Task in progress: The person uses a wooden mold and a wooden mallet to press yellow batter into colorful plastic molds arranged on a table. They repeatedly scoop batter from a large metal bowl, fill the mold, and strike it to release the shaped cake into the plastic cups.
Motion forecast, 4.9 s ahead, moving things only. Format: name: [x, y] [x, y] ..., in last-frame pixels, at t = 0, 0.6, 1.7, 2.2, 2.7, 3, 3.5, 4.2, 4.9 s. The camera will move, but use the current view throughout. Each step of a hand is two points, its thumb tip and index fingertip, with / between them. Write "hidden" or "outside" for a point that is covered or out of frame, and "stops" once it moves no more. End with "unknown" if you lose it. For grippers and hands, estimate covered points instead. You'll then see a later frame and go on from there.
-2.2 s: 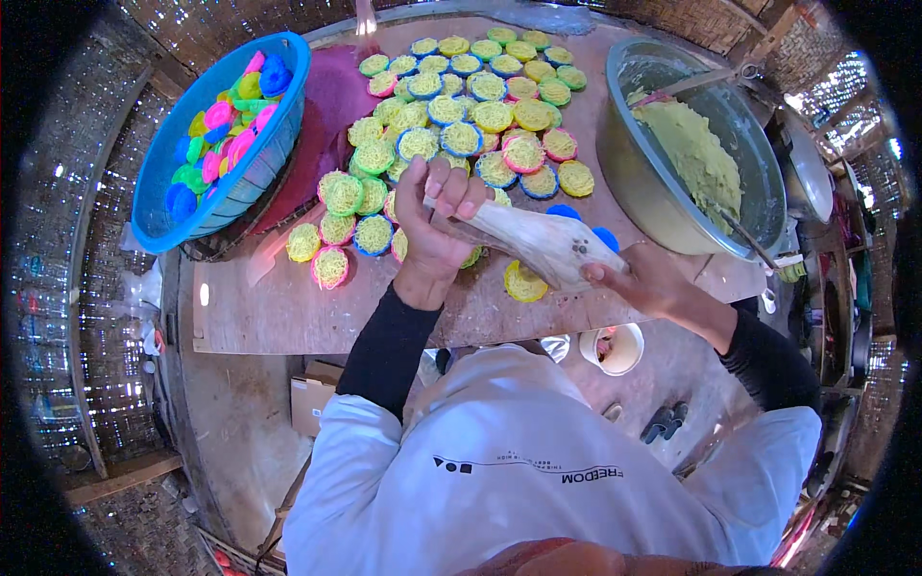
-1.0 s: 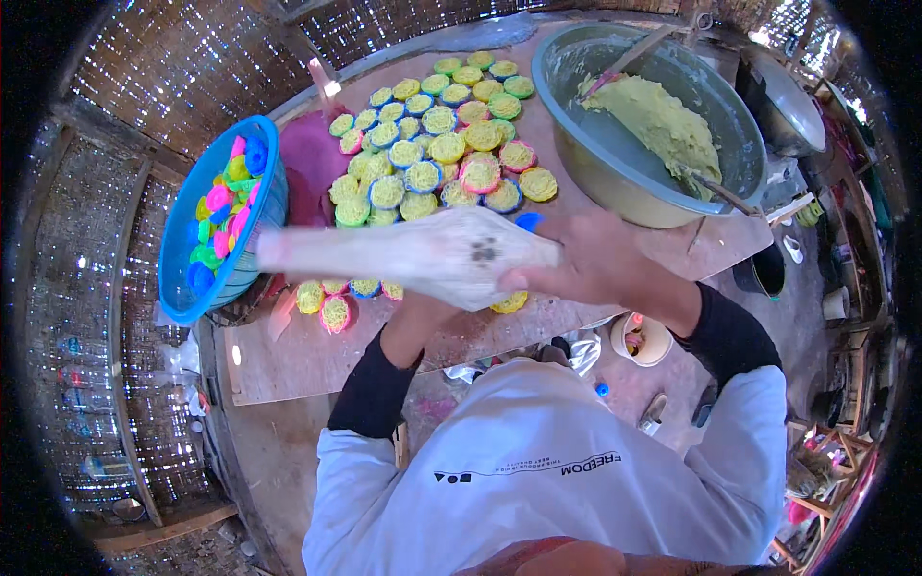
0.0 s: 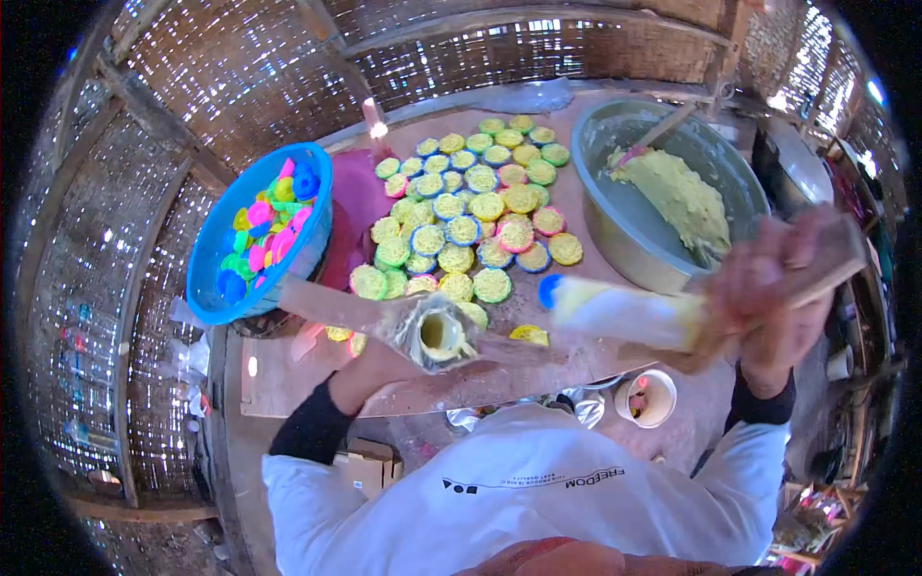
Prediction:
wooden press handle with white plunger: [691, 320] [704, 295] [477, 272] [478, 279] [480, 286] [484, 288] [493, 281] [426, 205] [409, 203]
wooden press base with brass barrel: [439, 334] [471, 354] [384, 298] [387, 313] [386, 318] [389, 318] [393, 311] [428, 295] [411, 289]
left hand: [463, 368]/[464, 330] [492, 341]/[497, 311] [397, 297]/[383, 256] [395, 300]/[384, 264] [396, 304]/[392, 270] [412, 310]/[393, 268] [418, 302]/[402, 258] [431, 246]/[409, 229] [421, 240]/[392, 227]
right hand: [748, 286]/[781, 257] [797, 249]/[812, 245] [571, 297]/[551, 263] [576, 291]/[546, 260] [582, 299]/[551, 274] [571, 307]/[549, 282] [575, 308]/[550, 284] [685, 262]/[688, 252] [656, 270]/[659, 258]

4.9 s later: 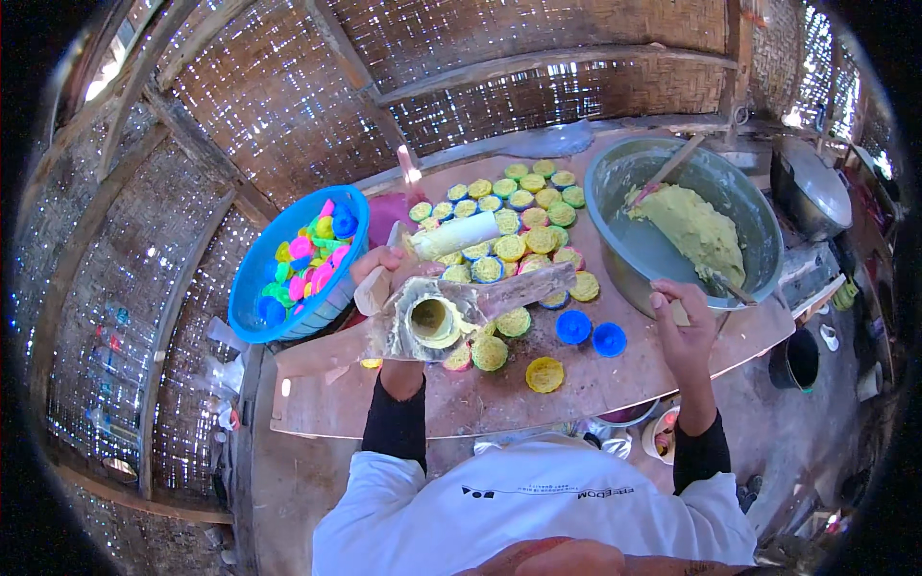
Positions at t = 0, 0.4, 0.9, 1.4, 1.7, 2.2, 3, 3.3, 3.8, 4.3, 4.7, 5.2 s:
wooden press handle with white plunger: [429, 245] [470, 227] [514, 211] [481, 212] [496, 210] [478, 209] [419, 250] [435, 249] [431, 255] [468, 233] [473, 241] [464, 238]
wooden press base with brass barrel: [431, 320] [469, 305] [520, 303] [490, 299] [505, 295] [485, 290] [424, 336] [441, 337] [442, 339] [484, 320] [500, 279] [500, 273]
metal spatula with wooden handle: [729, 288] [729, 288] [738, 279] [765, 232] [751, 255] [748, 257] [755, 248] [747, 266] [746, 263] [739, 280] [665, 262] [558, 305]
left hand: [440, 277]/[414, 265] [441, 253]/[437, 247] [508, 255]/[481, 238] [481, 257]/[458, 242] [483, 245]/[463, 230] [474, 239]/[455, 227] [394, 284]/[376, 270] [418, 292]/[395, 272] [425, 294]/[402, 278] [471, 276]/[454, 260] [484, 258]/[454, 243] [493, 264]/[476, 236]
right hand: [659, 299]/[661, 287] [737, 247]/[740, 238] [739, 284]/[740, 278] [775, 249]/[777, 248] [763, 274]/[762, 272] [764, 280]/[761, 277] [772, 259]/[774, 257] [760, 282]/[761, 278] [758, 273]/[760, 271] [748, 283]/[750, 283] [713, 277]/[711, 285] [580, 324]/[565, 294]

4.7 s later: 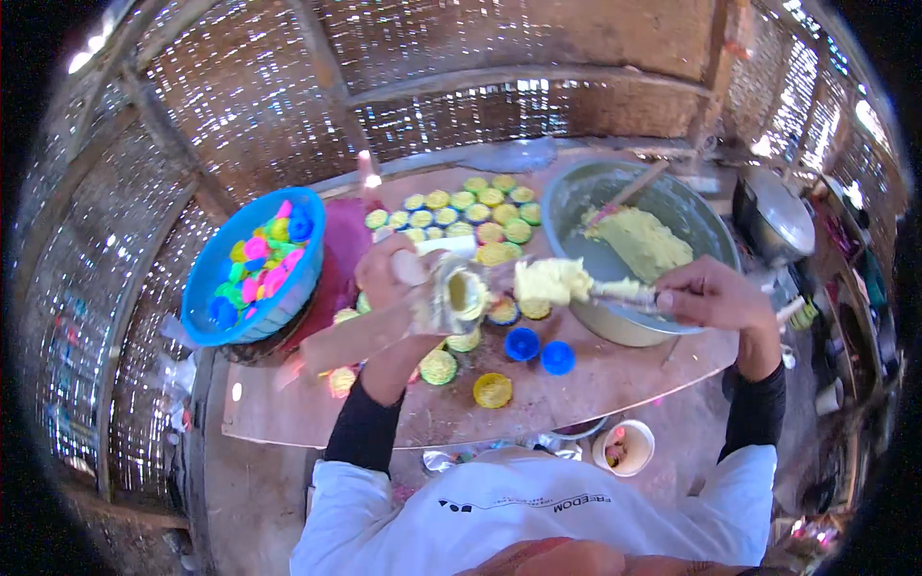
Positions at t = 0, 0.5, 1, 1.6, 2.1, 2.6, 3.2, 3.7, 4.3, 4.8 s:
wooden press handle with white plunger: [429, 255] [420, 253] [405, 236] [401, 224] [395, 223] [422, 256] [578, 353] [507, 361] [531, 332] [519, 355]
wooden press base with brass barrel: [454, 295] [453, 291] [427, 266] [420, 258] [406, 253] [316, 227] [380, 295] [464, 381] [496, 351] [494, 370]
metal spatula with wooden handle: [619, 292] [516, 325] [459, 300] [488, 284] [495, 288] [677, 282] [683, 312] stops
left hand: [439, 273]/[410, 256] [447, 281]/[432, 252] [406, 247]/[402, 235] [406, 242]/[389, 229] [385, 244]/[386, 226] [351, 244]/[347, 216] [425, 312]/[421, 292] [488, 422]/[477, 374] [398, 262]/[452, 221] [421, 278]/[427, 296]
right hand: [667, 306]/[664, 314] [530, 347]/[517, 318] [490, 326]/[484, 348] [516, 323]/[522, 311] [515, 336]/[520, 322] [684, 281]/[688, 286] [613, 326]/[545, 330] [487, 426]/[516, 323] [592, 373]/[566, 393] [560, 369]/[574, 411]

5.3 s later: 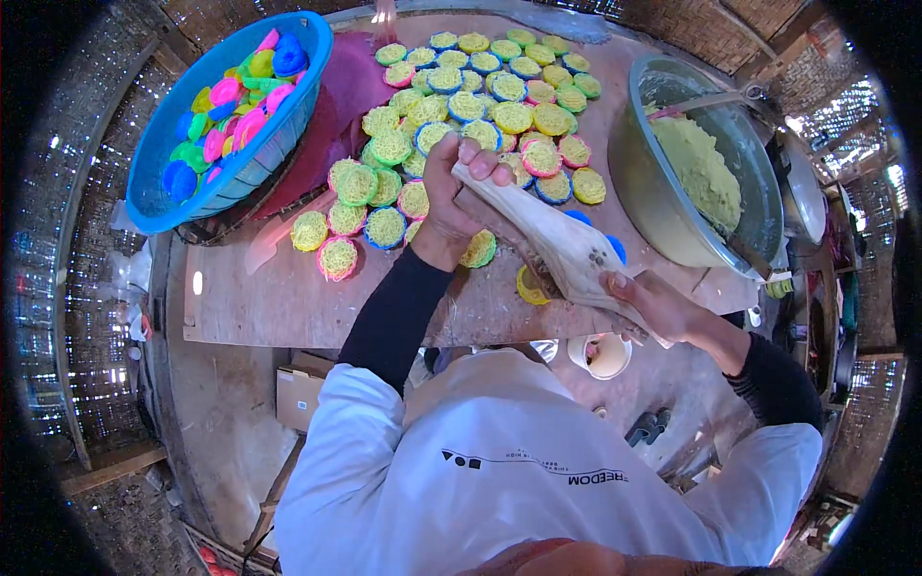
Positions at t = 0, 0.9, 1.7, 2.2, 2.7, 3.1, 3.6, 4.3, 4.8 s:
wooden press handle with white plunger: [571, 252] [609, 268] [612, 244] [444, 172] [422, 163] [428, 160] [434, 157] [409, 160] [255, 216]
wooden press base with brass barrel: [540, 266] [572, 275] [574, 246] [436, 227] [419, 215] [424, 210] [427, 204] [406, 202] [286, 250]
yellow plastic cup mold: [533, 285] [533, 285] [533, 285] [533, 285] [533, 285] [533, 285] [533, 285] [542, 285] [513, 207]
left hand: [445, 135]/[455, 164] [528, 163]/[554, 178] [520, 281]/[519, 236] [472, 218]/[449, 181] [448, 212]/[424, 172] [461, 215]/[431, 167] [465, 212]/[443, 170] [443, 208]/[413, 164] [299, 233]/[286, 222]
right hand: [608, 276]/[612, 318] [644, 305]/[641, 331] [641, 286]/[617, 293] [552, 275]/[542, 249] [560, 270]/[548, 254] [573, 281]/[559, 246] [571, 287]/[559, 250] [555, 304]/[550, 247] [519, 235]/[519, 163]

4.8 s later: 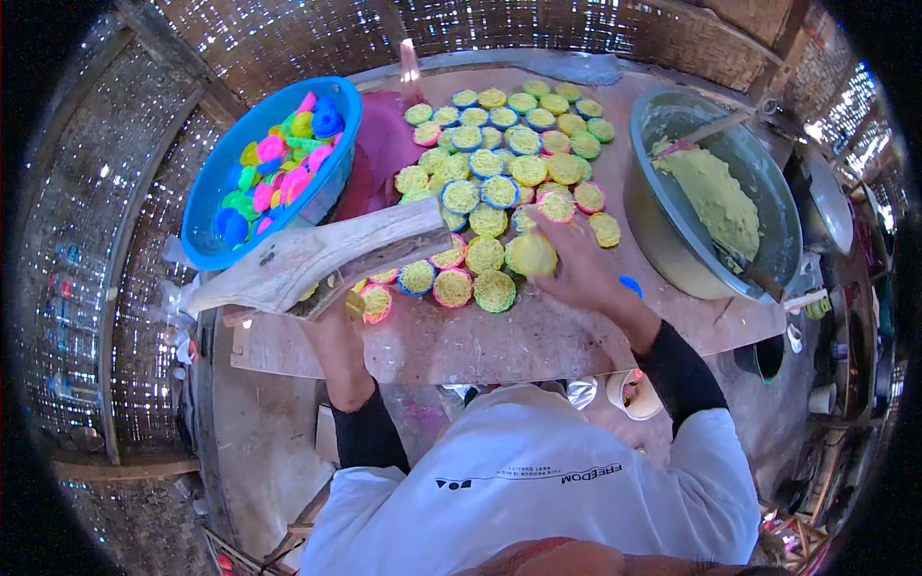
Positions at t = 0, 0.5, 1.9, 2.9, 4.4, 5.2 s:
wooden press handle with white plunger: [303, 262] [440, 272] [604, 282] [563, 292] [586, 288] [568, 267]
wooden press base with brass barrel: [329, 292] [411, 305] [564, 299] [539, 308] [554, 297] [528, 281]
left hand: [340, 279]/[329, 269] [461, 295]/[440, 260] [441, 135]/[502, 125] [451, 212]/[458, 240] [549, 272]/[553, 255] [528, 294]/[515, 248]
right hand: [538, 281]/[533, 214] [546, 286]/[525, 248] [646, 348]/[628, 347] [607, 298]/[632, 346] [622, 317]/[633, 339] [607, 299]/[598, 308]

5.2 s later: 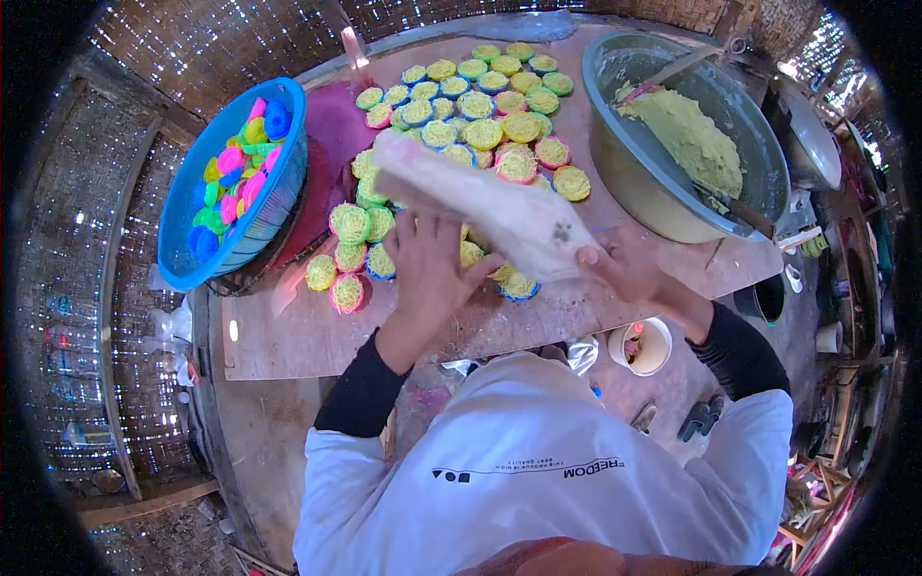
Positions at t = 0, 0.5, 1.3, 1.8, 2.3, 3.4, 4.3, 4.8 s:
wooden press handle with white plunger: [530, 226] [344, 273] [345, 257] [341, 251] [345, 243] [337, 243] stops
wooden press base with brass barrel: [490, 248] [471, 226] hidden hidden hidden [330, 280] stops
left hand: [492, 261]/[470, 216] [371, 277]/[346, 255] [374, 265]/[346, 245] [367, 258]/[347, 240] [375, 248]/[350, 225] [368, 246]/[350, 227] stops
right hand: [575, 254]/[572, 265] [531, 258]/[519, 240] [540, 257]/[508, 231] [542, 258]/[527, 245] [551, 266]/[521, 235] [545, 278]/[529, 243] [553, 273]/[527, 249] [528, 296]/[509, 243]

